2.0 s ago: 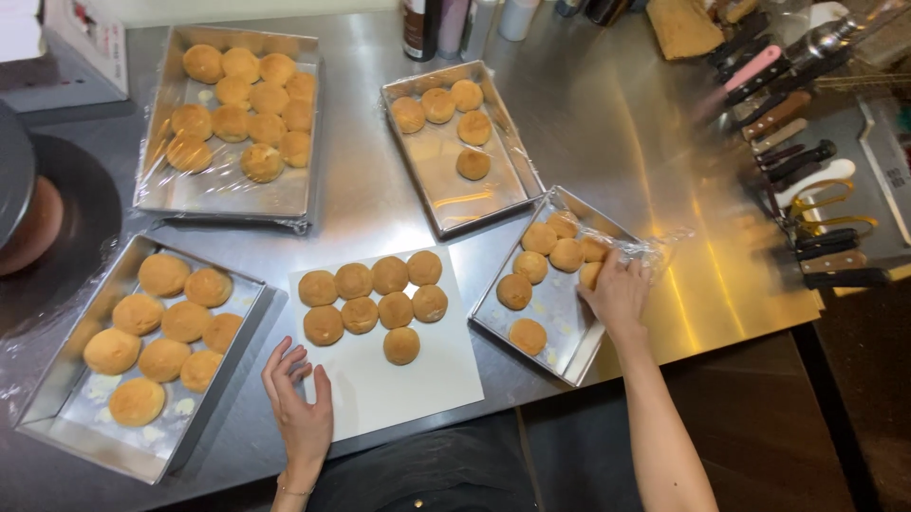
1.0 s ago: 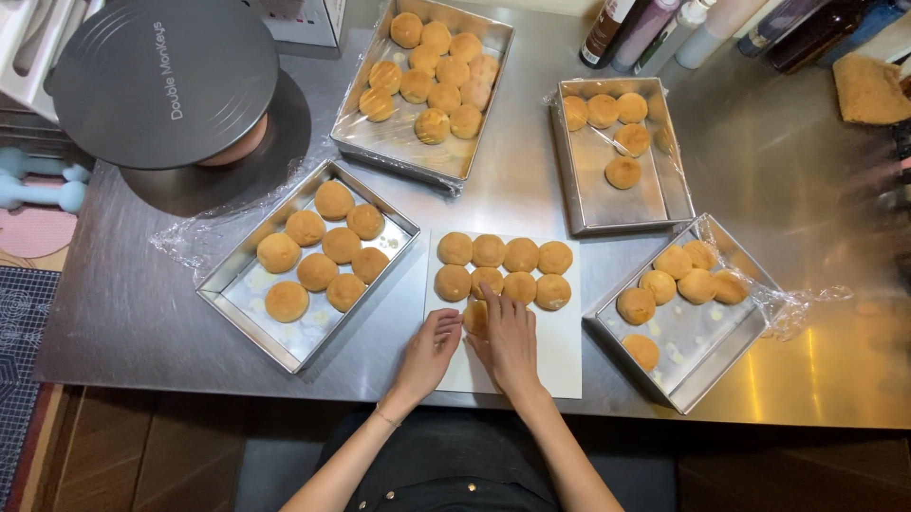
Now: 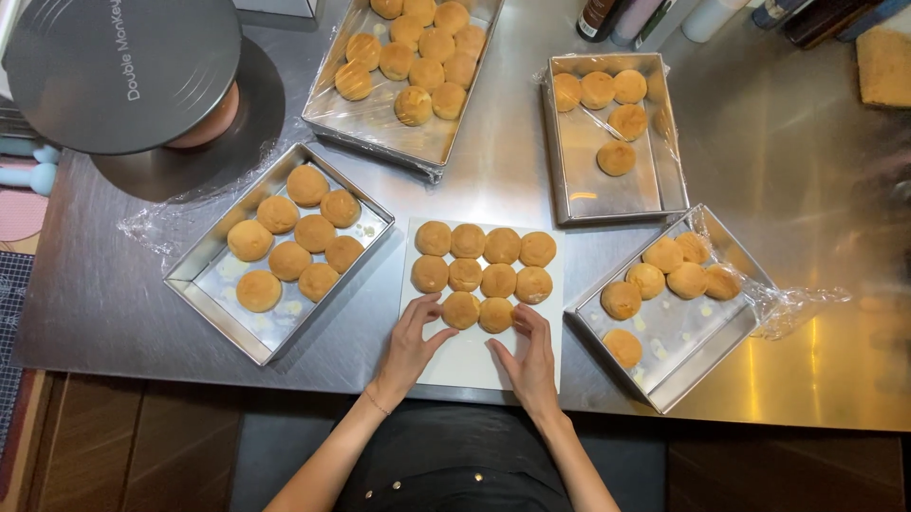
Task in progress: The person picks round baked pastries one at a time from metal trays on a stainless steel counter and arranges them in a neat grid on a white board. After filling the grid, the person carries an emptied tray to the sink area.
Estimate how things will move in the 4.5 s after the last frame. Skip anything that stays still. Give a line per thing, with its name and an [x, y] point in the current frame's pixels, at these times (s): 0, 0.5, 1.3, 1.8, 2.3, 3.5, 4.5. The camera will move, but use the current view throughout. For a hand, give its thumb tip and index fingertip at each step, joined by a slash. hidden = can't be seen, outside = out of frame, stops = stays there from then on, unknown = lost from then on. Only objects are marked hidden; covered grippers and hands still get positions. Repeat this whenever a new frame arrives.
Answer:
round golden pastry: [645, 280] [645, 280] [645, 280] [645, 280] [645, 280] [642, 281] [478, 316]
left hand: [457, 334]/[441, 297] [449, 327]/[449, 315] [451, 334]/[451, 326] [452, 333]/[452, 322] [452, 330]/[452, 325] [396, 302]/[394, 287] [412, 309]/[410, 293]
right hand: [489, 343]/[519, 308] [504, 343]/[531, 313] [519, 338]/[537, 314] [524, 337]/[541, 315] [525, 337]/[545, 313] [628, 274]/[684, 278] [461, 325]/[488, 291]

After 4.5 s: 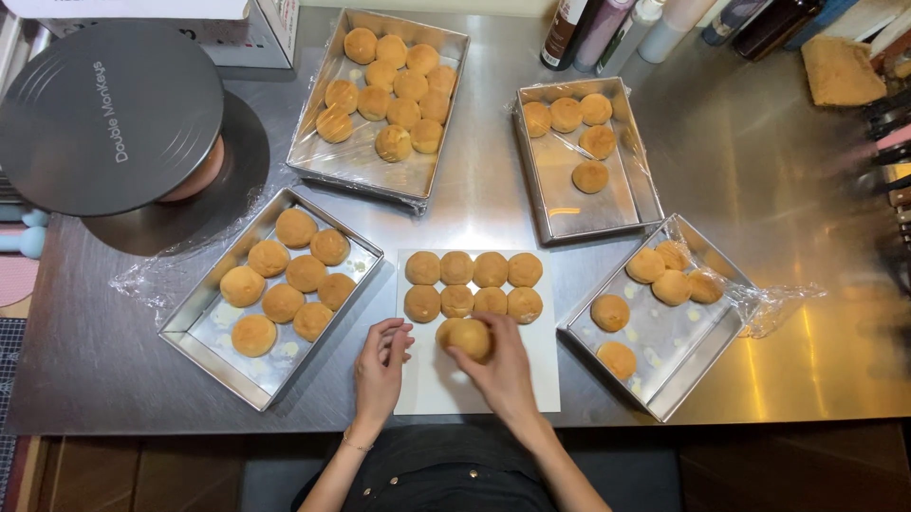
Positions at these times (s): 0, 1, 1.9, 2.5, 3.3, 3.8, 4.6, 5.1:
round golden pastry: [468, 338] [421, 337] stops
round golden pastry: [609, 313] [609, 313] [609, 313] [609, 313] [615, 312] [627, 326] [524, 345] [520, 340]
left hand: [403, 339]/[400, 323] [435, 356]/[409, 315] [421, 360]/[399, 322] [428, 336]/[411, 305] [404, 340]/[391, 315] [388, 368]/[376, 342] [415, 375]/[397, 342] [488, 364]/[473, 314]
right hand: [452, 349]/[476, 313] [506, 356]/[507, 346] [572, 364]/[582, 347] [655, 278]/[674, 259] [596, 334]/[624, 298] [604, 328]/[640, 314] [517, 363]/[547, 320] [508, 356]/[537, 318]

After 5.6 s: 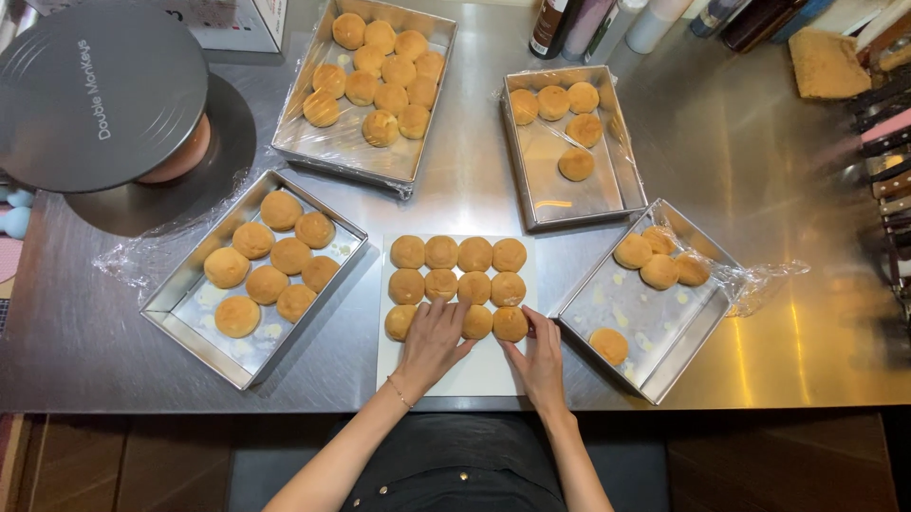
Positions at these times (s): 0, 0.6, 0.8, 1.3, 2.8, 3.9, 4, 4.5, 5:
left hand: [471, 344]/[465, 300] [446, 344]/[432, 297] [447, 339]/[434, 296] [447, 348]/[425, 301] [428, 289]/[410, 263] [424, 265]/[404, 244] [422, 263]/[396, 236] [411, 220]/[404, 206] [426, 183]/[430, 192]
right hand: [503, 342]/[524, 308] [461, 345]/[486, 301] [471, 343]/[484, 306] [462, 348]/[481, 310] [502, 291]/[521, 267] [447, 251]/[459, 234] [433, 243]/[434, 225] [437, 224]/[436, 210] [446, 187]/[446, 179]

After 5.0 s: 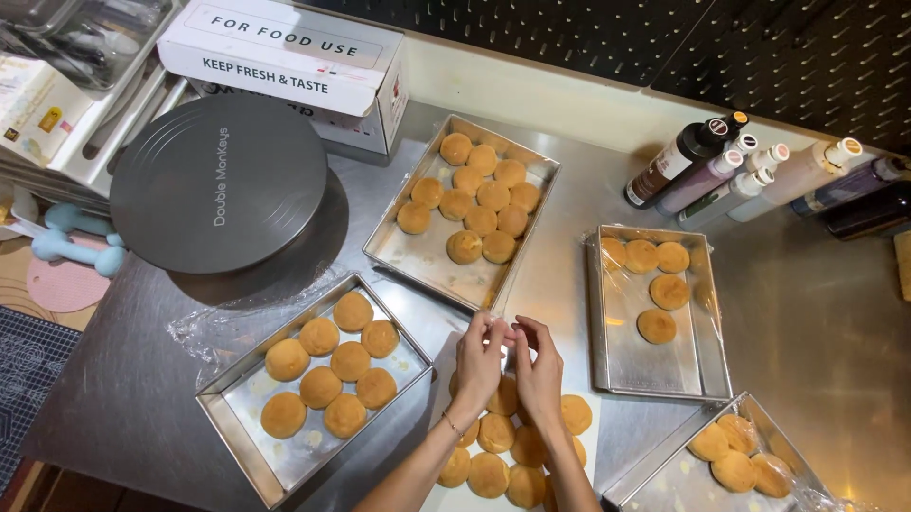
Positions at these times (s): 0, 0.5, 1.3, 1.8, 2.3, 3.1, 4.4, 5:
round golden pastry: [495, 432] [495, 432] [495, 432] [495, 432] [439, 414] [406, 427] [430, 406] [427, 413]
round golden pastry: [498, 246] [498, 246] [501, 250] [540, 319] [483, 422] [477, 419] [497, 430] [499, 431]
clear plastic wrap: [460, 215] [449, 162] [466, 177] stops
left hand: [498, 320]/[500, 328] [381, 101]/[382, 105] [390, 334]/[383, 310] [477, 440]/[454, 400] [461, 433]/[434, 400] [388, 437]/[403, 424] [455, 420]/[438, 404] [452, 427]/[433, 412]
right hand: [520, 333]/[520, 322] [490, 249]/[506, 228] [502, 233]/[506, 221] [540, 333]/[540, 304] [466, 441]/[496, 404] [455, 415]/[472, 397] [476, 451]/[482, 446] [475, 454]/[480, 448]

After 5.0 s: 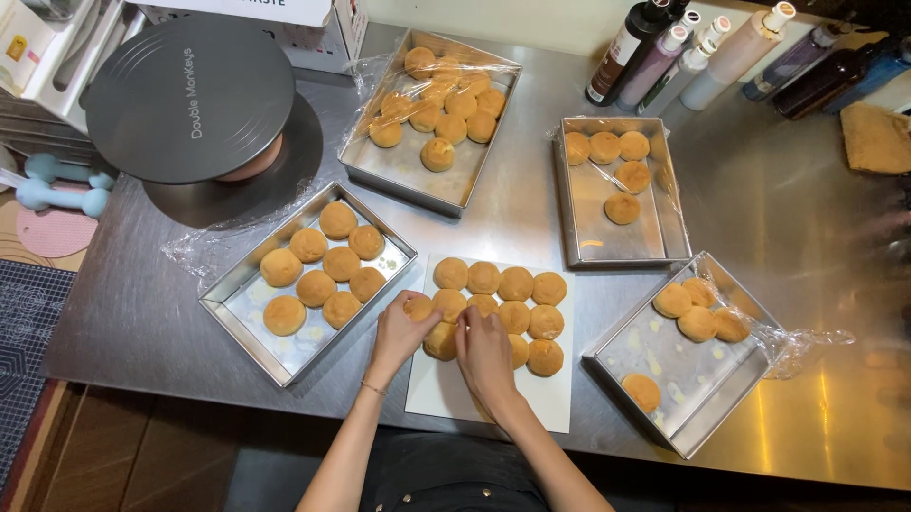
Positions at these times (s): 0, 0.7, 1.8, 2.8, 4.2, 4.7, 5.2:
round golden pastry: [417, 307] [438, 377] [440, 375] hidden [438, 367] [440, 372] [438, 375]
round golden pastry: [450, 128] [450, 128] [450, 128] [460, 130] [496, 369] [478, 380] [476, 383]
left hand: [440, 309]/[422, 303] [453, 390]/[430, 350] [437, 398]/[423, 354] [425, 291]/[422, 270] [443, 384]/[420, 335] [444, 397]/[429, 350] [443, 398]/[428, 353]
right hand: [462, 324]/[467, 320] [467, 387]/[466, 379] [469, 382]/[466, 367] [474, 145]/[464, 110] [479, 389]/[503, 353] [477, 408]/[502, 370] [476, 407]/[484, 371]

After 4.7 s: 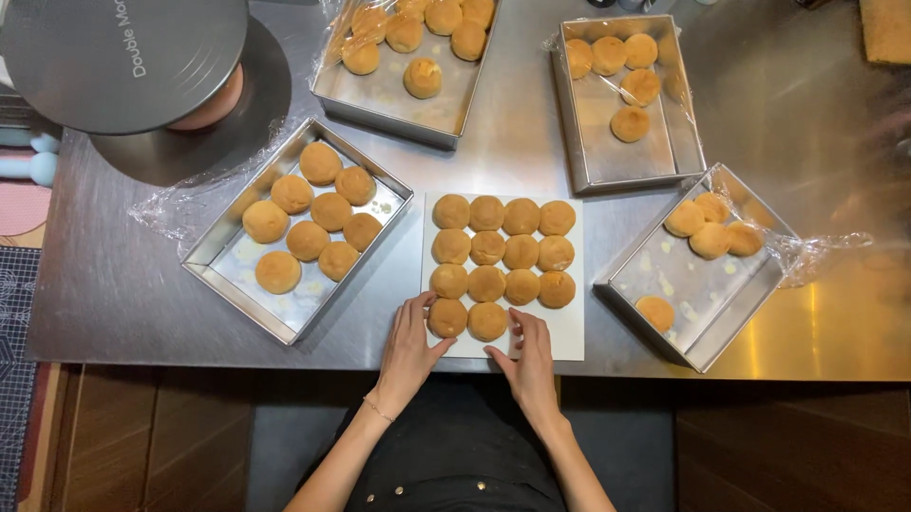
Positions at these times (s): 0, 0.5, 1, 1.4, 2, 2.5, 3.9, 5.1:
round golden pastry: [330, 212] [330, 212] [330, 212] [330, 212] [330, 212] [331, 211] [531, 324] [526, 321]
left hand: [453, 342]/[433, 295] [452, 343]/[433, 298] [454, 342]/[434, 297] [454, 342]/[435, 297] [457, 330]/[432, 291] [340, 233]/[322, 203] [532, 340]/[515, 291] [433, 328]/[415, 297]
right hand: [487, 350]/[511, 310] [487, 349]/[493, 312] [469, 340]/[500, 311] [475, 342]/[500, 311] [500, 342]/[506, 317] [524, 275]/[518, 266] [523, 339]/[546, 306] [548, 337]/[553, 318]

